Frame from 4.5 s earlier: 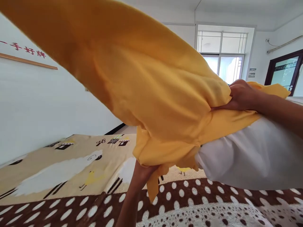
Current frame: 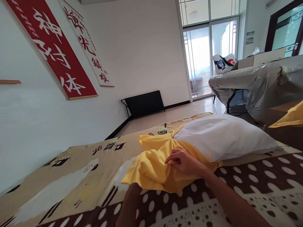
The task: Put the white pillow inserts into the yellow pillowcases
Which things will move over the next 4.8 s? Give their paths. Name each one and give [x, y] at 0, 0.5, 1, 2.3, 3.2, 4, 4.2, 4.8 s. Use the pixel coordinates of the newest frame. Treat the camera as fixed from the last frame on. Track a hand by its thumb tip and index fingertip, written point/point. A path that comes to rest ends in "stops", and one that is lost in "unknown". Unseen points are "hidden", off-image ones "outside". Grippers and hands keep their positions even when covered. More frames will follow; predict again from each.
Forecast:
yellow pillowcase: [163, 161] [168, 159] [168, 159] [165, 170] [164, 168] [152, 165] [156, 164] [163, 165]
white pillow insert: [223, 137] [223, 137] [223, 137] [223, 137] [223, 137] [219, 144] stops
right hand: [170, 164]/[165, 165] [162, 166]/[163, 167] [170, 152]/[172, 156] [166, 162]/[166, 165] [178, 162]/[181, 164] [186, 188]/[185, 184] [186, 165]/[188, 168] [181, 150]/[184, 147]

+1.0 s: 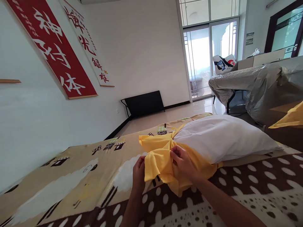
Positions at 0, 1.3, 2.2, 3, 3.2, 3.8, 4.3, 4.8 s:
yellow pillowcase: [168, 159] [165, 170] [164, 168] [152, 165] [156, 164] [163, 165] [167, 164] [161, 165]
white pillow insert: [223, 137] [223, 137] [223, 137] [219, 145] stops
left hand: [149, 158]/[149, 157] [156, 168]/[157, 175] [152, 167]/[152, 173] [129, 163]/[129, 167] [133, 163]/[132, 168] [140, 165]/[137, 157] [156, 175]/[154, 177] [142, 160]/[143, 162]
right hand: [170, 152]/[172, 156] [166, 163]/[165, 166] [178, 163]/[181, 164] [185, 189]/[185, 184] [185, 165]/[188, 168] [181, 150]/[184, 148] [182, 145]/[185, 150] [176, 162]/[182, 158]

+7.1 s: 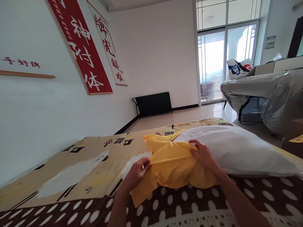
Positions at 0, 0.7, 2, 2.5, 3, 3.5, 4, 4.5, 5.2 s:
yellow pillowcase: [173, 163] [172, 162] [183, 162] [183, 161] [183, 161] [181, 163] [182, 163] [181, 164] [181, 165]
left hand: [152, 164]/[150, 168] [149, 169]/[149, 162] [161, 160]/[158, 160] [165, 159]/[162, 159] [164, 167]/[162, 168] [168, 167]/[172, 165] [167, 164]/[166, 166] [167, 166]/[166, 166] [167, 168]/[166, 165]
right hand: [192, 150]/[188, 143] [194, 148]/[190, 141] [174, 177]/[177, 177] [167, 181]/[170, 178] [175, 161]/[181, 165] [173, 162]/[182, 171] [177, 157]/[182, 166] [174, 163]/[172, 168] [171, 165]/[171, 170]

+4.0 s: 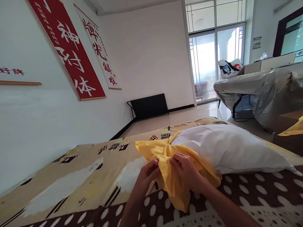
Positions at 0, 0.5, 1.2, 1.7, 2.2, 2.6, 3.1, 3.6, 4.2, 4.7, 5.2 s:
left hand: [161, 168]/[161, 170] [162, 170]/[161, 170] [162, 172]/[161, 169] [155, 169]/[156, 171] [163, 170]/[163, 172] [162, 167]/[160, 168] [163, 168]/[160, 166] [167, 169]/[164, 172] [168, 173]/[169, 170] [167, 171]/[165, 173] [167, 167]/[164, 174]
right hand: [171, 159]/[177, 168] [169, 166]/[167, 172] [165, 169]/[166, 173] [169, 168]/[168, 171] [164, 173]/[167, 177] [166, 175]/[171, 178] [167, 174]/[171, 175] [165, 166]/[169, 168] [166, 163]/[171, 168] [166, 164]/[171, 169] [169, 161]/[173, 167]

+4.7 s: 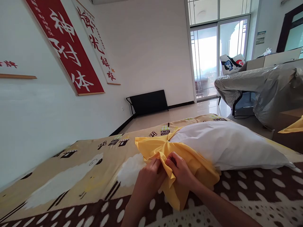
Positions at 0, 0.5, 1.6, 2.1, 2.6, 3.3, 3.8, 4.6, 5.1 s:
left hand: [166, 167]/[164, 169] [166, 164]/[163, 170] [157, 164]/[156, 165] [166, 164]/[160, 169] [165, 166]/[164, 164] [166, 163]/[167, 159] [163, 159]/[160, 160] [167, 162]/[165, 160] [164, 164]/[164, 163]
right hand: [166, 160]/[171, 165] [169, 157]/[173, 163] [167, 164]/[167, 166] [168, 163]/[169, 163] [168, 162]/[170, 163] [167, 160]/[168, 162] [173, 158]/[169, 160] [172, 164]/[167, 161] [169, 166]/[171, 171]

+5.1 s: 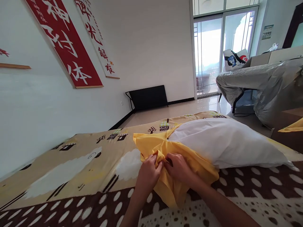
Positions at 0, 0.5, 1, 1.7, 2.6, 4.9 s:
yellow pillowcase: [174, 160] [174, 161] [172, 159] [172, 159] [173, 160] [141, 164]
left hand: [161, 160]/[161, 159] [155, 155]/[160, 160] [162, 164]/[166, 155] [166, 164]/[165, 157] [163, 163]/[162, 162] [91, 165]/[84, 165]
right hand: [166, 162]/[169, 167] [164, 161]/[171, 165] [168, 155]/[170, 157] [166, 156]/[167, 158] [167, 156]/[164, 158] [162, 142]/[163, 140]

